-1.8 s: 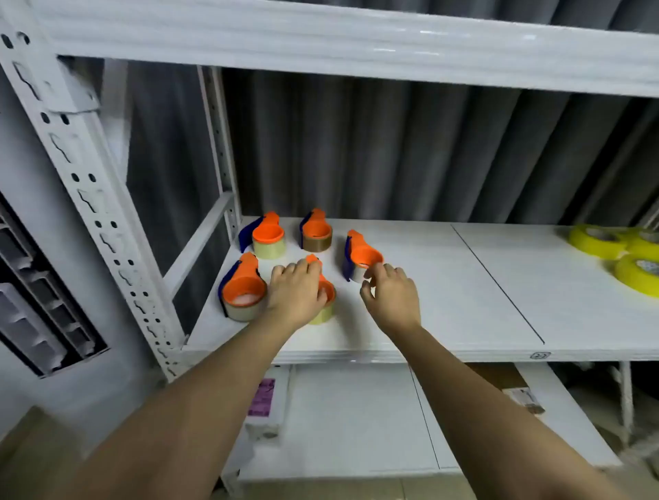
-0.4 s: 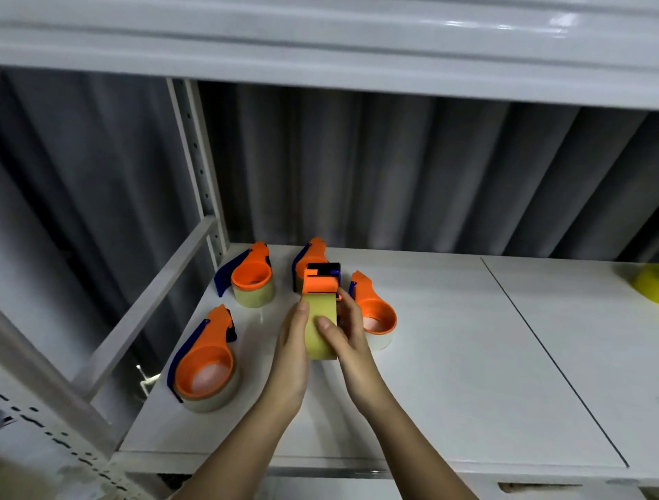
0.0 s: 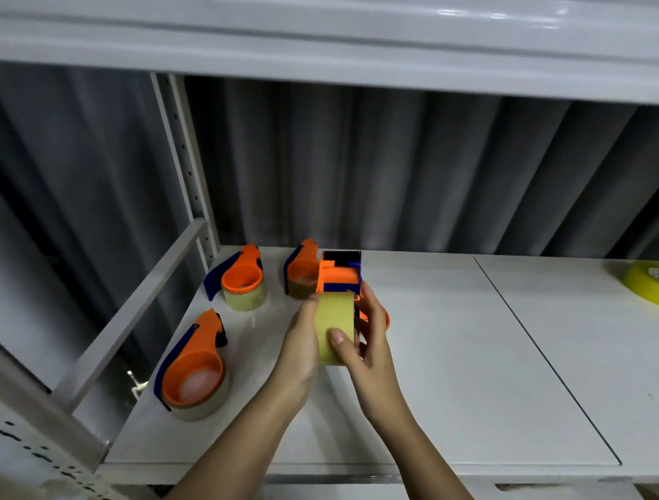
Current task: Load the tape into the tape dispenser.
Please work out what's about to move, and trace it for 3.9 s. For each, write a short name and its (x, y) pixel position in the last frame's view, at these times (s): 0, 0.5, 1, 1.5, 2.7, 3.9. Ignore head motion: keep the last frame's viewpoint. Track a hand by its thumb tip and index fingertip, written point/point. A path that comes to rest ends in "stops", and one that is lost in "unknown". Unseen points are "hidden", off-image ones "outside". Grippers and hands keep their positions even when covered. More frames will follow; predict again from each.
orange and blue tape dispenser: (339, 286) (332, 272) (327, 262) (337, 255) (346, 244) (333, 265)
thin pale yellowish tape roll: (335, 328) (333, 315) (328, 302) (336, 296) (352, 289) (354, 301)
left hand: (323, 291)/(354, 299) (321, 285)/(355, 285) (310, 273)/(344, 272) (316, 261)/(335, 259) (333, 275)/(347, 276) (320, 281)/(329, 272)
right hand: (334, 333)/(357, 280) (339, 308)/(355, 267) (328, 298)/(344, 255) (341, 291)/(355, 255) (353, 275)/(356, 254) (353, 264)/(343, 275)

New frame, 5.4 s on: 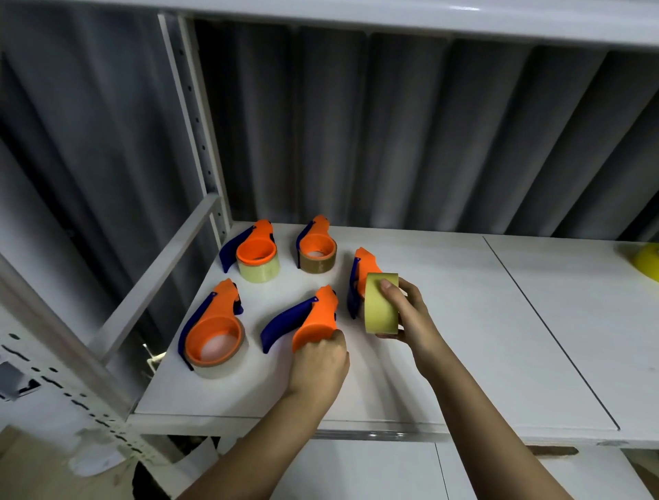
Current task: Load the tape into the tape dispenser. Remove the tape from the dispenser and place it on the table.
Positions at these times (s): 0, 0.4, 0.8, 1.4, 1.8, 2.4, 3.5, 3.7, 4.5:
orange and blue tape dispenser: (312, 320) (321, 333) stops
thin pale yellowish tape roll: (381, 303) (395, 278) (420, 257) (517, 283) (570, 293) outside outside outside outside
left hand: (341, 368)/(327, 350) (349, 281)/(336, 268) (375, 256)/(364, 235) (488, 275)/(469, 253) (546, 286)/(526, 265) outside/(651, 286) outside outside outside
right hand: (383, 281)/(388, 275) (385, 263)/(404, 242) (403, 260)/(426, 225) (515, 282)/(530, 252) (570, 290)/(589, 268) outside outside outside outside

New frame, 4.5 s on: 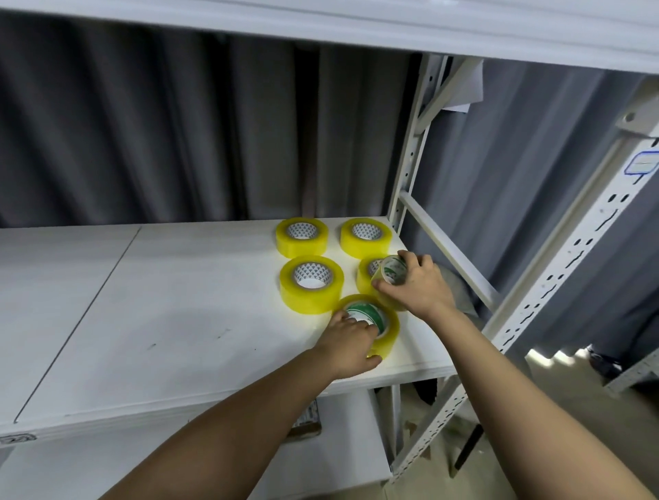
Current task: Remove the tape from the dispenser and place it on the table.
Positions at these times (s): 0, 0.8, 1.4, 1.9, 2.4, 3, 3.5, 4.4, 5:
thin pale yellowish tape roll: (390, 278) (413, 279) (356, 325) (358, 325) (366, 328) (366, 328) (366, 328) hidden hidden
thick yellow tape roll with green core: (368, 323) (355, 298) (312, 287) (305, 288) (254, 289) (212, 297) (106, 288) outside outside
left hand: (379, 353)/(368, 331) (355, 316)/(355, 304) (307, 308)/(314, 279) (297, 310)/(302, 281) (234, 318)/(240, 299) (172, 291)/(178, 295) outside outside outside
right hand: (373, 279)/(399, 251) (398, 269)/(425, 252) (337, 328)/(359, 292) (339, 311)/(363, 289) (236, 270)/(232, 275) (188, 289)/(191, 290) (60, 275)/(64, 282) outside outside

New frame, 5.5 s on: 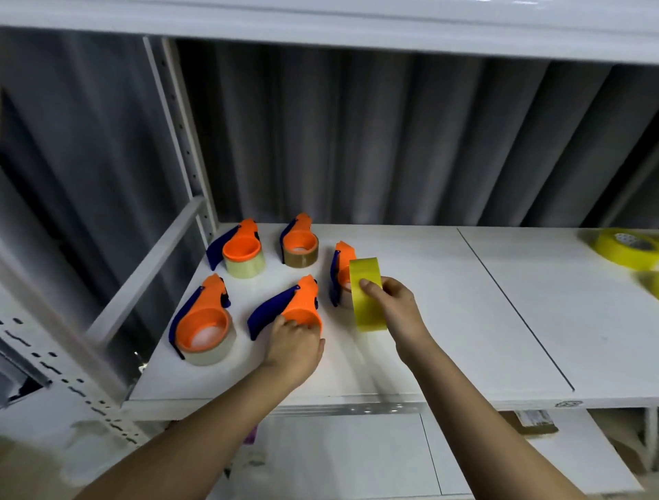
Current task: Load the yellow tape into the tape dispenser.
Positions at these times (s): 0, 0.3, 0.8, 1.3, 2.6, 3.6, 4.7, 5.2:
orange and blue tape dispenser: (295, 307) (297, 292) (324, 273) (334, 262) (339, 258) (334, 267) (346, 296) (337, 286)
thick yellow tape roll with green core: (368, 295) (373, 293) (364, 286) (354, 291) (332, 299) (330, 314) (321, 323) (322, 329)
left hand: (324, 328)/(311, 314) (319, 300)/(306, 307) (315, 278)/(327, 264) (328, 278)/(338, 260) (334, 280)/(347, 287) (335, 282)/(339, 299) (329, 292)/(337, 312) (330, 302)/(342, 311)
right hand: (364, 280)/(362, 287) (364, 271)/(368, 287) (376, 268)/(360, 265) (357, 271)/(354, 261) (332, 286)/(348, 259) (347, 266)/(354, 269) (351, 265)/(337, 273) (340, 275)/(339, 275)

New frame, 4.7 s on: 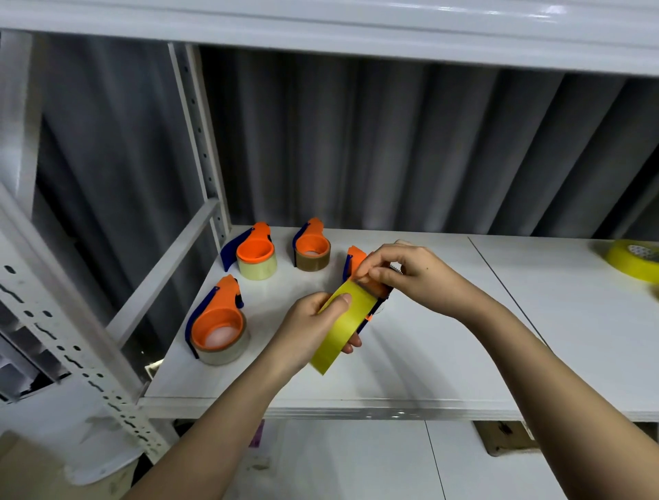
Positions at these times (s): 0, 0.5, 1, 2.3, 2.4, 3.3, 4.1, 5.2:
orange and blue tape dispenser: (362, 299) (354, 289) (362, 288) (369, 285) (373, 283) (378, 290) (374, 301) (362, 300)
thick yellow tape roll with green core: (340, 325) (340, 331) (344, 331) (345, 330) (348, 329) (355, 342) (347, 351) (333, 342)
left hand: (348, 295)/(356, 315) (349, 304)/(361, 313) (358, 292)/(349, 322) (348, 287)/(347, 312) (352, 289)/(352, 316) (371, 301)/(373, 322) (369, 301)/(369, 326) (349, 311)/(357, 317)
right hand: (370, 269)/(356, 276) (359, 278)/(358, 278) (355, 280)/(362, 280) (387, 254)/(397, 260) (393, 252)/(402, 259) (378, 250)/(394, 256) (380, 255)/(391, 260) (380, 246)/(392, 251)

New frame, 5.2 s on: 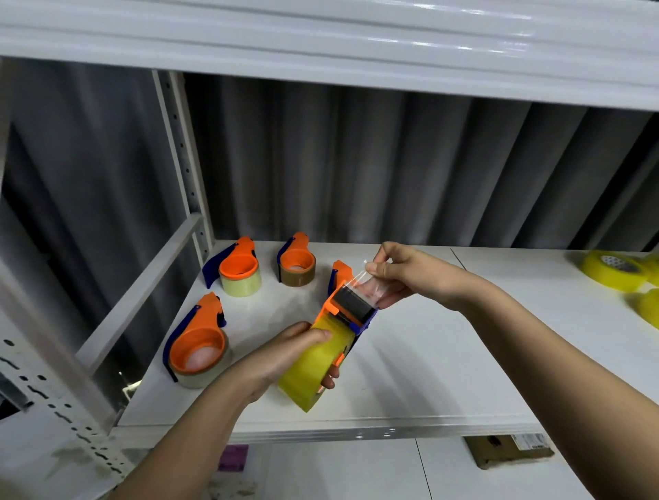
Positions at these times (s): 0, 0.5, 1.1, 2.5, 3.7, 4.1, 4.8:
orange and blue tape dispenser: (346, 318) (344, 316) (342, 323) (326, 323) stops
left hand: (332, 329)/(341, 335) (335, 327)/(340, 344) (335, 348)/(340, 344) (309, 277)/(304, 286) (336, 266)/(333, 272) (336, 265)/(335, 272) (338, 267)/(340, 270)
right hand: (362, 263)/(375, 268) (354, 255)/(365, 261) (358, 258)/(371, 266) (333, 261)/(337, 270) (342, 246)/(347, 254) (345, 243)/(342, 259) (341, 253)/(342, 258)

